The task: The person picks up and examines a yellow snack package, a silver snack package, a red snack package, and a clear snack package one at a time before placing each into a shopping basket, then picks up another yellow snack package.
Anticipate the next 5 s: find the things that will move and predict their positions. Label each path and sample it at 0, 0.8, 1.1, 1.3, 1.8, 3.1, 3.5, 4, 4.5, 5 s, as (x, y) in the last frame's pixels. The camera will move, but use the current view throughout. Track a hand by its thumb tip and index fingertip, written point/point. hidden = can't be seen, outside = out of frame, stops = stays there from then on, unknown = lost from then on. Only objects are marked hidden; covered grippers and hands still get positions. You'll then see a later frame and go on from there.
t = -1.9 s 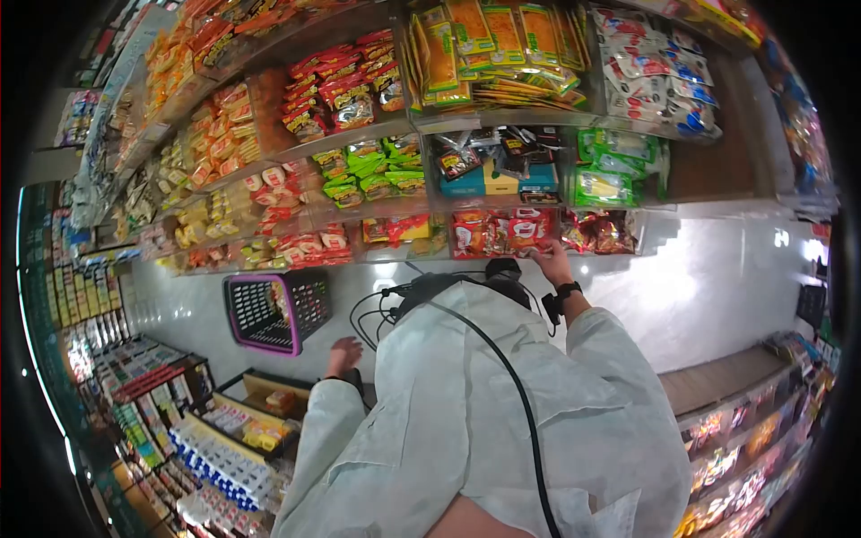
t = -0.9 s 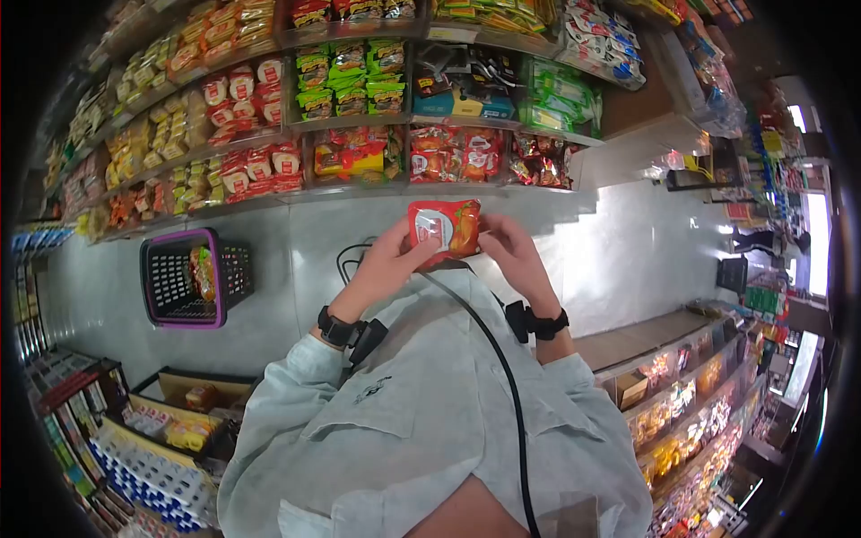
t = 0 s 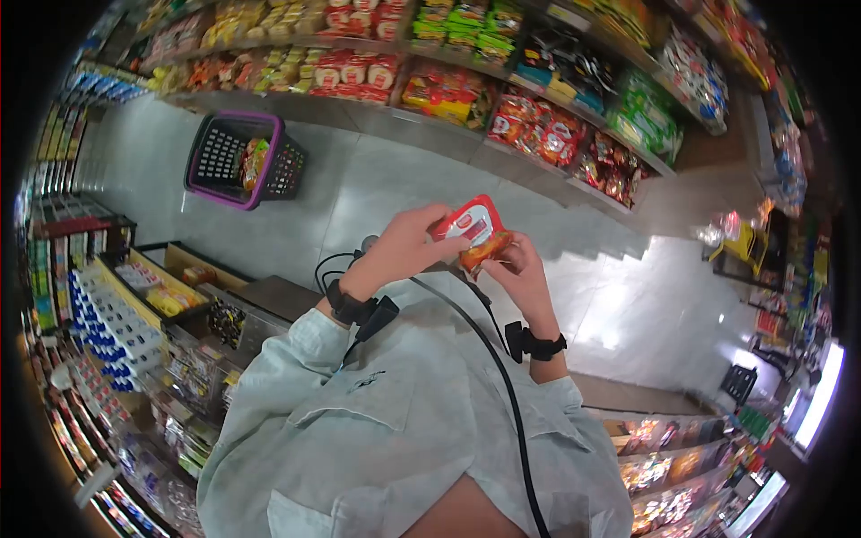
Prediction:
red snack pouch: (474, 231) (239, 224) (216, 187) (191, 162) (178, 130) hidden hidden hidden hidden hidden
left hand: (465, 243)/(455, 230) (226, 234)/(229, 225) (202, 198)/(204, 188) (184, 169)/(186, 167) (172, 133)/(177, 133) (136, 178)/(147, 166) (161, 178)/(172, 173) (235, 175)/(245, 170) (367, 183)/(376, 185) (563, 192)/(558, 199)
right hand: (486, 262)/(497, 233) (254, 220)/(254, 214) (233, 179)/(234, 176) (198, 155)/(200, 154) (181, 133)/(183, 132) (143, 163)/(152, 143) (211, 136)/(228, 122) (444, 309)/(440, 312) (434, 342)/(429, 344) (469, 372)/(466, 372)

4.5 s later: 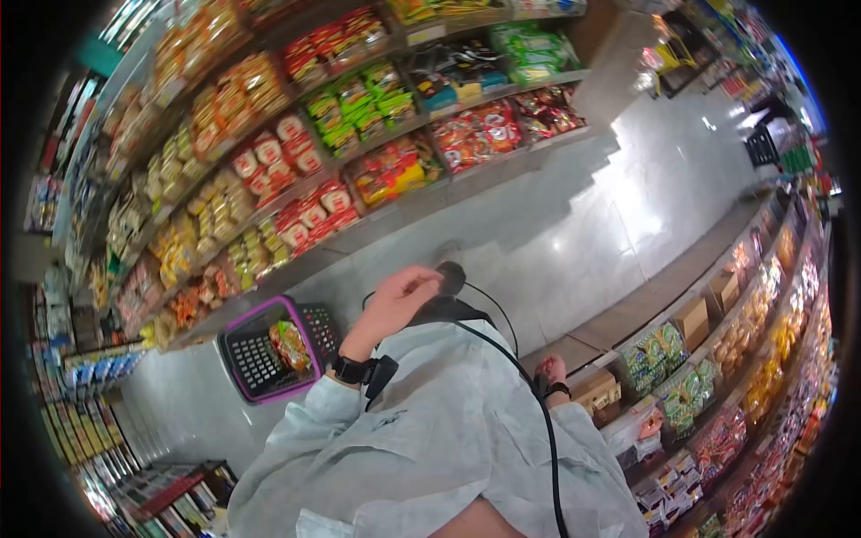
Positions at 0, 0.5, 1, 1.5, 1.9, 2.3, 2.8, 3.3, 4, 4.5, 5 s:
silver and black snack packet: hidden hidden hidden hidden hidden hidden hidden (468, 61) (464, 69) (471, 49) (445, 74)
left hand: (434, 285)/(439, 281) (557, 167)/(557, 174) (602, 145)/(598, 147) (615, 143)/(606, 142) (568, 145)/(561, 145) (497, 127)/(493, 125) (448, 200)/(444, 200) (448, 127)/(440, 127) (459, 86)/(452, 86) (463, 67)/(448, 68) (454, 86)/(432, 78)
right hand: (551, 352)/(550, 356) (594, 347)/(593, 350) (624, 291)/(624, 293) (655, 225)/(657, 229) (630, 211)/(629, 215) (600, 192)/(596, 195) (539, 139)/(536, 141) (487, 73)/(484, 73) (479, 82)/(471, 77) (481, 53)/(475, 65) (470, 84)/(463, 94)

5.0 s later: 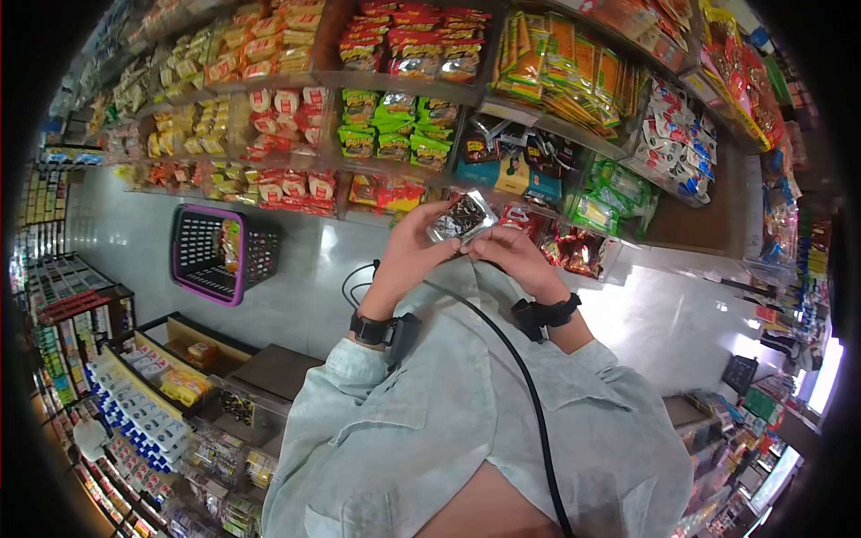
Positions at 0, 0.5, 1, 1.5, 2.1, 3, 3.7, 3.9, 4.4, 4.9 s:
silver and black snack packet: (461, 219) (413, 274) (471, 292) (519, 335) (450, 367) (249, 389) (159, 332) (146, 321) hidden hidden
left hand: (457, 242)/(450, 202) (402, 285)/(402, 245) (457, 294)/(457, 276) (508, 347)/(504, 338) (442, 376)/(437, 365) (258, 400)/(260, 396) (164, 347)/(166, 343) (148, 331)/(152, 329) (130, 311)/(135, 307) (163, 313)/(168, 310)
right hand: (479, 245)/(467, 243) (433, 282)/(436, 266) (491, 298)/(486, 284) (527, 331)/(524, 327) (463, 356)/(465, 352) (257, 380)/(256, 376) (164, 321)/(166, 310) (151, 313)/(152, 299) (158, 307)/(162, 298) (204, 337)/(210, 329)

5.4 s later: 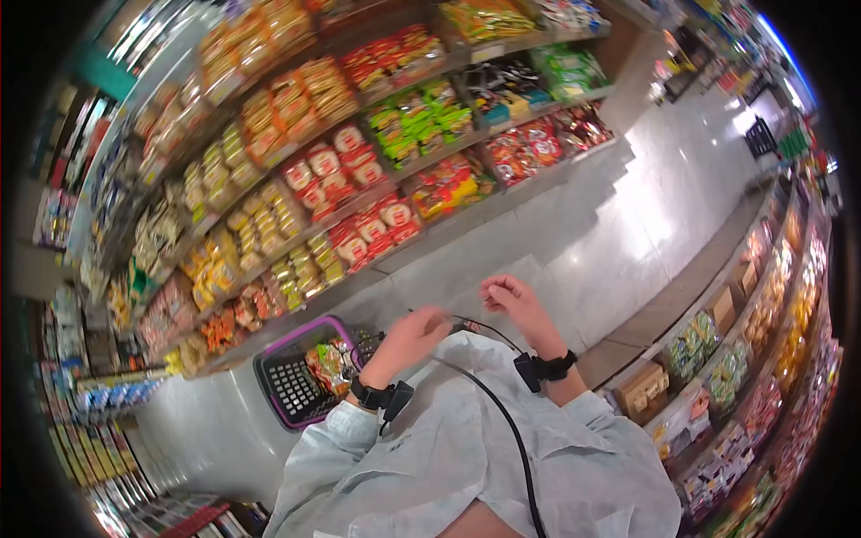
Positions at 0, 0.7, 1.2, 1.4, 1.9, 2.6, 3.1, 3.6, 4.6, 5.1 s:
clear packet of dark snack: (481, 101) (481, 101) (481, 101) (481, 101) (481, 101) (482, 95) (561, 95) (645, 85) (621, 120) (650, 151)
left hand: (447, 328)/(445, 319) (557, 201)/(554, 206) (572, 173)/(570, 176) (600, 174)/(596, 175) (594, 149)/(588, 149) (503, 117)/(486, 98) (568, 99)/(553, 94) (650, 92)/(637, 88) (619, 135)/(607, 129) (650, 165)/(640, 160)
right hand: (491, 291)/(483, 286) (572, 209)/(569, 204) (609, 187)/(604, 186) (632, 189)/(628, 188) (664, 181)/(660, 180) (638, 136)/(634, 138) (632, 110)/(627, 109) (650, 93)/(645, 92) (630, 120)/(631, 124) (652, 148)/(658, 149)

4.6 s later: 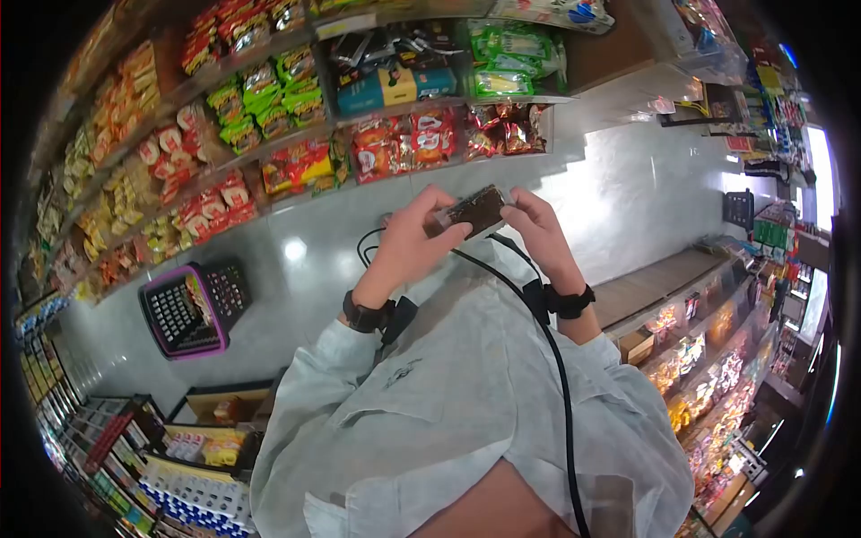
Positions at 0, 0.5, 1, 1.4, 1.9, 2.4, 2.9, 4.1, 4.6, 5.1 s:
clear packet of dark snack: (472, 215) (502, 274) (508, 341) (417, 400) (319, 444) (227, 423) (156, 397) (137, 366) hidden hidden
left hand: (462, 231)/(451, 211) (495, 286)/(482, 273) (503, 352)/(489, 344) (426, 404)/(413, 397) (333, 441)/(323, 433) (240, 430)/(236, 426) (164, 406)/(161, 404) (144, 368)/(144, 364) (171, 365)/(167, 357) (200, 365)/(194, 355)
right hand: (503, 210)/(502, 215) (523, 257)/(533, 259) (518, 318)/(525, 317) (424, 370)/(432, 367) (317, 420)/(324, 419) (225, 401)/(228, 403) (157, 376)/(161, 380) (140, 360)/(145, 361) (174, 372)/(183, 372) (273, 369)/(279, 363)

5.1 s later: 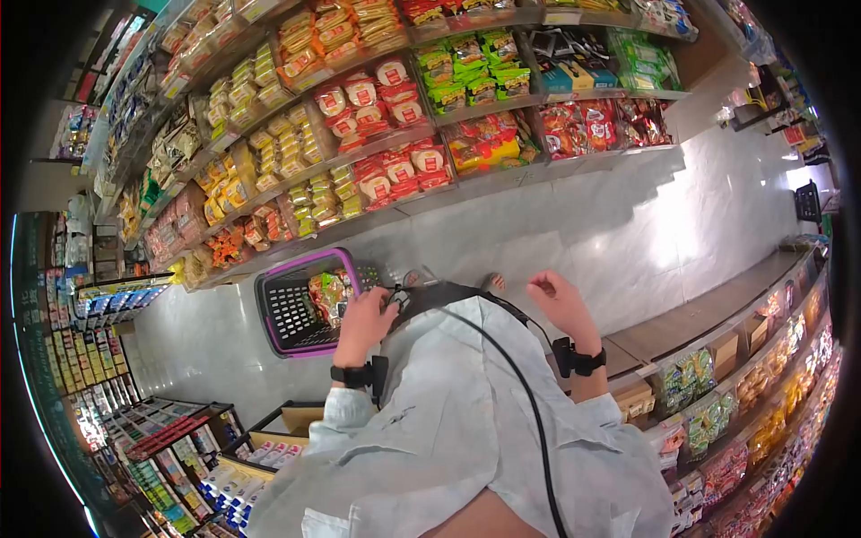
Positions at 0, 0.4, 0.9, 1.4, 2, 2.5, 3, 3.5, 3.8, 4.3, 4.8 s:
round cracker in red-edged wrapper: hidden hidden hidden (346, 136) (370, 88) (457, 98) (480, 137) (387, 219) (298, 291) (240, 317) (234, 297)
left hand: (397, 309)/(388, 298) (401, 265)/(390, 252) (356, 167)/(347, 156) (360, 155)/(362, 139) (350, 108)/(357, 95) (435, 116)/(433, 103) (472, 164)/(464, 155) (376, 251)/(368, 237) (298, 316)/(294, 304) (251, 335)/(248, 331) (232, 316)/(231, 315)
right hand: (529, 288)/(531, 285) (520, 281)/(522, 277) (448, 185)/(456, 184) (414, 151)/(426, 151) (418, 119)/(428, 103) (474, 100)/(475, 91) (499, 127)/(493, 120) (407, 216)/(412, 202) (307, 288)/(312, 276) (241, 308)/(239, 302) (231, 298)/(235, 296)

